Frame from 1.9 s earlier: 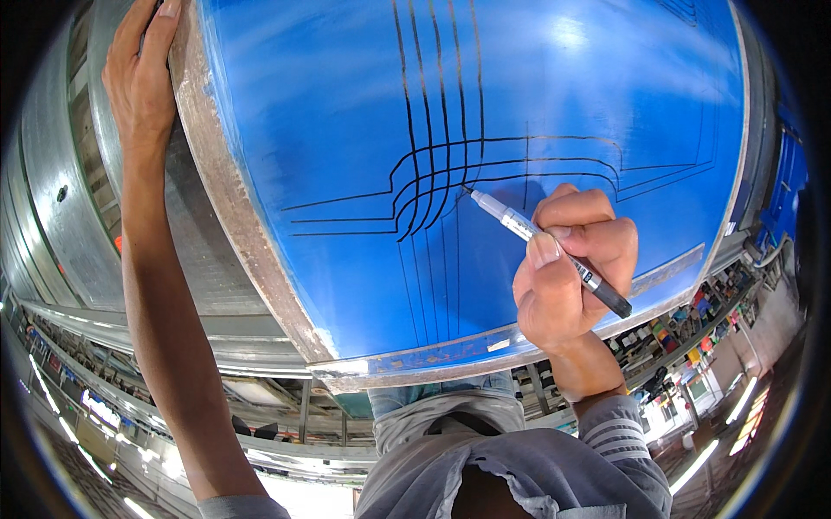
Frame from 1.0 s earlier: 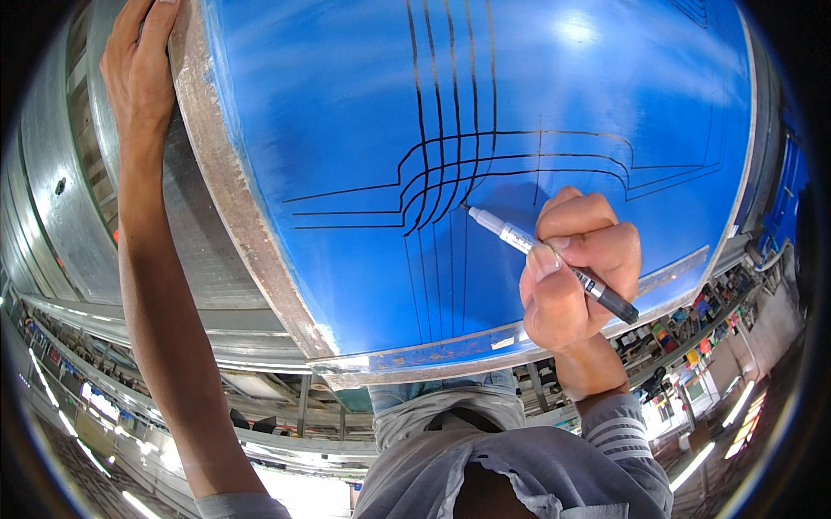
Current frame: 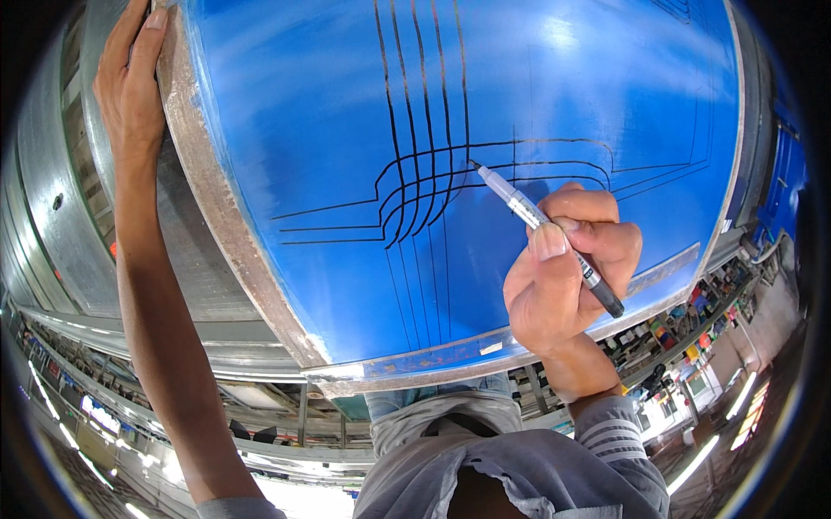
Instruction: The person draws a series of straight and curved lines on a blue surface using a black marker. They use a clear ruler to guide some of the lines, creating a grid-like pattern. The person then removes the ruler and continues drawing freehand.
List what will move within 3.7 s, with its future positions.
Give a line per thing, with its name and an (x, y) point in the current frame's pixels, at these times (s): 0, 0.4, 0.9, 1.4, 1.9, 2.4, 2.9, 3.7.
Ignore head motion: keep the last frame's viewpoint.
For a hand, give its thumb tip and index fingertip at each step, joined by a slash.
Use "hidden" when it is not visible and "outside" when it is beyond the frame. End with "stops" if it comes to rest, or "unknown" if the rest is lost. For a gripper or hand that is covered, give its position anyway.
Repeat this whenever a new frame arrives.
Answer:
black marker with silver-white barrel: (548, 237) (548, 239) (548, 249) (546, 257) (536, 260) (563, 237) (579, 319) (600, 370)
right hand: (539, 236)/(579, 231) (544, 236)/(574, 235) (542, 247)/(575, 242) (541, 261)/(572, 247) (530, 267)/(562, 252) (591, 245)/(605, 211) (554, 326)/(566, 327) (578, 363)/(594, 372)

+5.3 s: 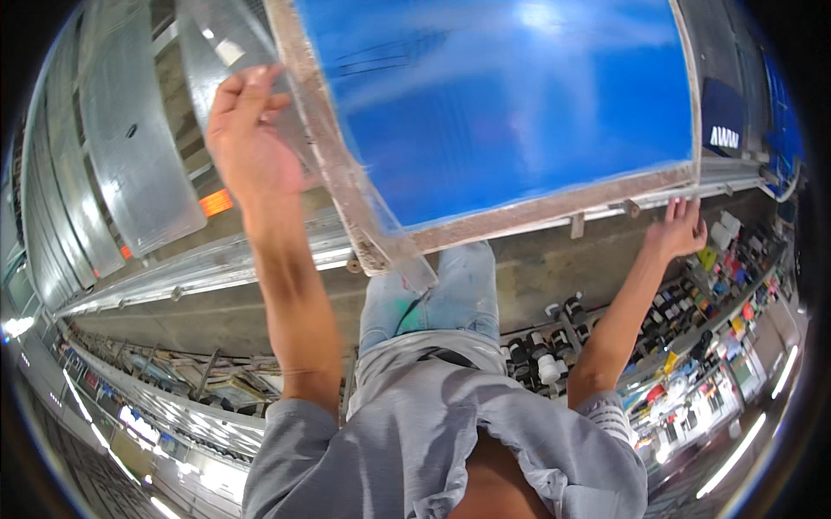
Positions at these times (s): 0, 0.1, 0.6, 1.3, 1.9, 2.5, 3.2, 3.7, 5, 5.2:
black marker with silver-white barrel: hidden hidden hidden (477, 310) (464, 284) (461, 290) (469, 295) (472, 297) (504, 103) (471, 103)
long clear ruler with a tape patch: (293, 123) (304, 130) (290, 130) (360, 84) (366, 77) (370, 68) (383, 75) (386, 76) (370, 62) (374, 61)
left hand: (263, 70)/(268, 69) (260, 83)/(265, 82) (255, 83)/(262, 80) (358, 61)/(343, 74) (385, 116)/(372, 57) (386, 160)/(375, 67) (395, 166)/(375, 72) (392, 168)/(373, 75) stops
right hand: (690, 199)/(699, 219) (678, 183)/(692, 206) (661, 182)/(681, 203) (413, 326)/(451, 316) (417, 290)/(440, 281) (416, 296)/(435, 287) (419, 302)/(436, 293) (421, 304)/(438, 293) (494, 97)/(496, 90) (450, 94)/(467, 89)

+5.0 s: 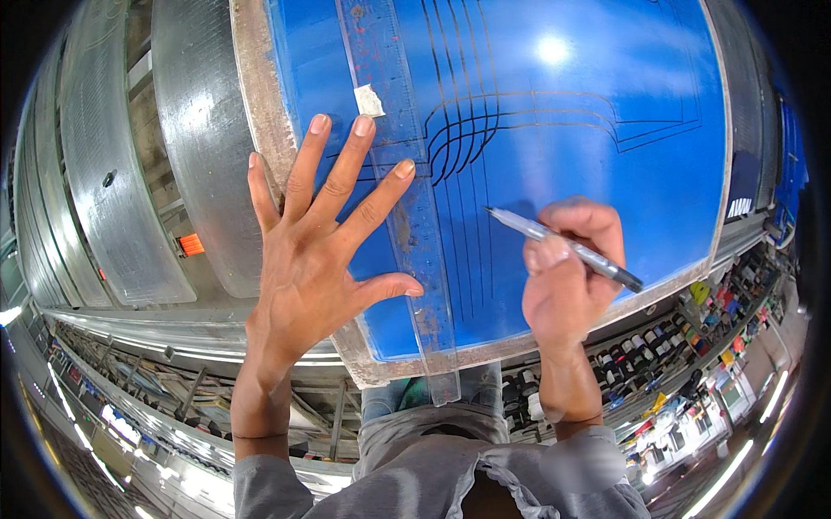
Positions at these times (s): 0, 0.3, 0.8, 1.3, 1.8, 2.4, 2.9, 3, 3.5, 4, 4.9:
black marker with silver-white barrel: (565, 248) (528, 244) (513, 239) (505, 302) (503, 363) (528, 194) (563, 218) (580, 320) (465, 393) (469, 393) (507, 407)
right hand: (555, 239)/(558, 225) (503, 225)/(526, 223) (490, 223)/(509, 222) (480, 286)/(499, 281) (482, 350)/(499, 349) (482, 184)/(498, 196) (523, 217)/(529, 202) (506, 332)/(513, 307) (426, 393)/(432, 391) (431, 389)/(436, 388) (459, 404)/(466, 409)

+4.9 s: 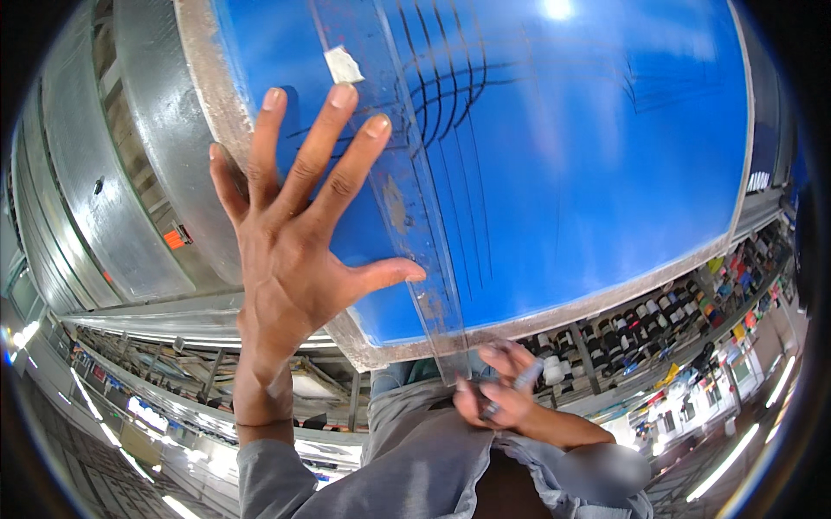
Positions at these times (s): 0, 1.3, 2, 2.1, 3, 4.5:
black marker with silver-white barrel: (514, 387) (527, 213) (518, 334) (518, 340) (544, 183) (466, 359)
long clear ruler with a tape patch: (387, 127) (400, 125) (403, 120) (402, 120) (403, 123) (397, 127)
left hand: (417, 279)/(376, 134) (412, 287)/(388, 147) (411, 275)/(390, 134) (409, 274)/(390, 132) (410, 282)/(391, 139) (428, 283)/(379, 132)
right hand: (465, 383)/(471, 389) (507, 205)/(540, 201) (505, 329)/(522, 326) (504, 336)/(521, 333) (520, 163)/(537, 169) (443, 364)/(439, 370)

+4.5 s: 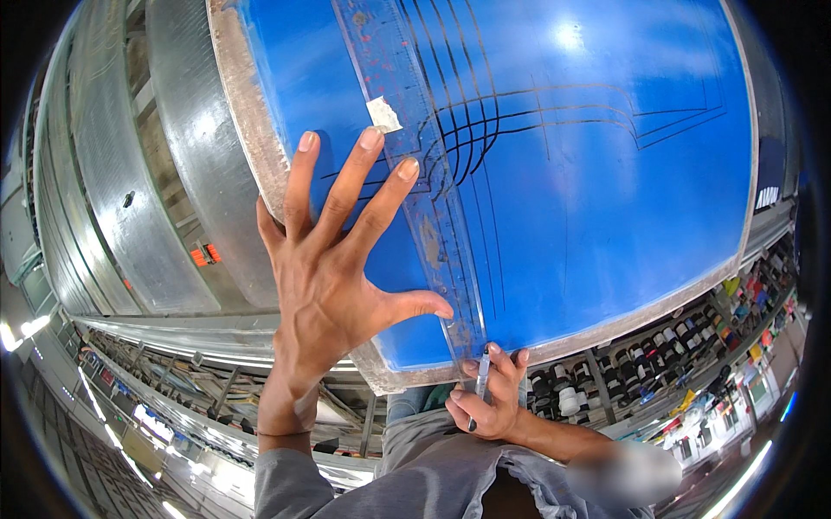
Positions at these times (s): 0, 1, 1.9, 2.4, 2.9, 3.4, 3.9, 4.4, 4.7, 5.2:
black marker with silver-white barrel: (480, 385) (478, 388) (512, 395) (554, 225) (550, 225) (540, 328) (546, 349) (557, 211) (555, 203) (509, 410)
right hand: (459, 390)/(454, 395) (458, 392)/(453, 396) (484, 411)/(482, 405) (548, 212)/(563, 214) (544, 213)/(557, 219) (536, 320)/(549, 313) (530, 339)/(545, 342) (532, 187)/(551, 210) (534, 180)/(549, 196) (457, 405)/(468, 404)

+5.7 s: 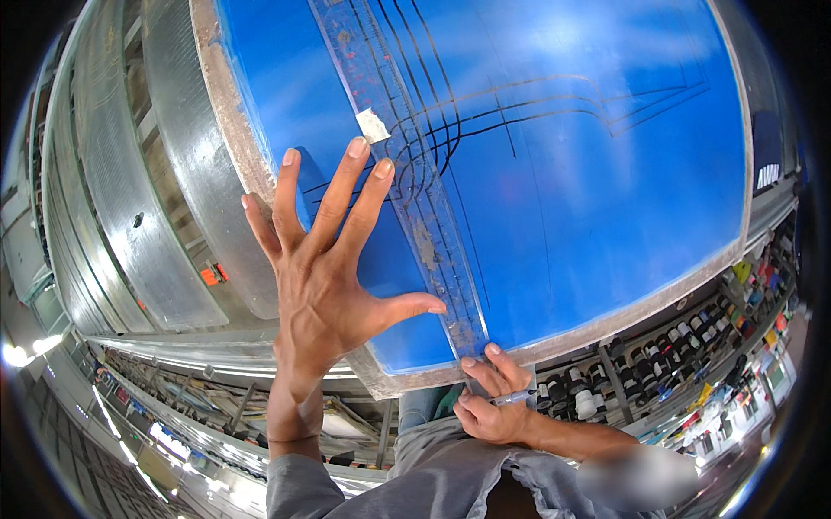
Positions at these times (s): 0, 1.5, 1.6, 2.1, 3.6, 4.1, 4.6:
black marker with silver-white barrel: (504, 400) (513, 404) (515, 404) (521, 398) (535, 218) (540, 272) (545, 351)
long clear ruler with a tape patch: (409, 175) (430, 176) (433, 174) (429, 174) stops
left hand: (436, 315)/(386, 174) (426, 314)/(389, 181) (430, 312)/(393, 179) (431, 313)/(408, 189) (439, 316)/(410, 195) (434, 312)/(406, 187) (436, 311)/(410, 186)
right hand: (465, 394)/(464, 397) (469, 399)/(467, 400) (471, 398)/(468, 400) (469, 407)/(471, 398) (523, 208)/(539, 204) (524, 261)/(542, 259) (527, 343)/(543, 337)

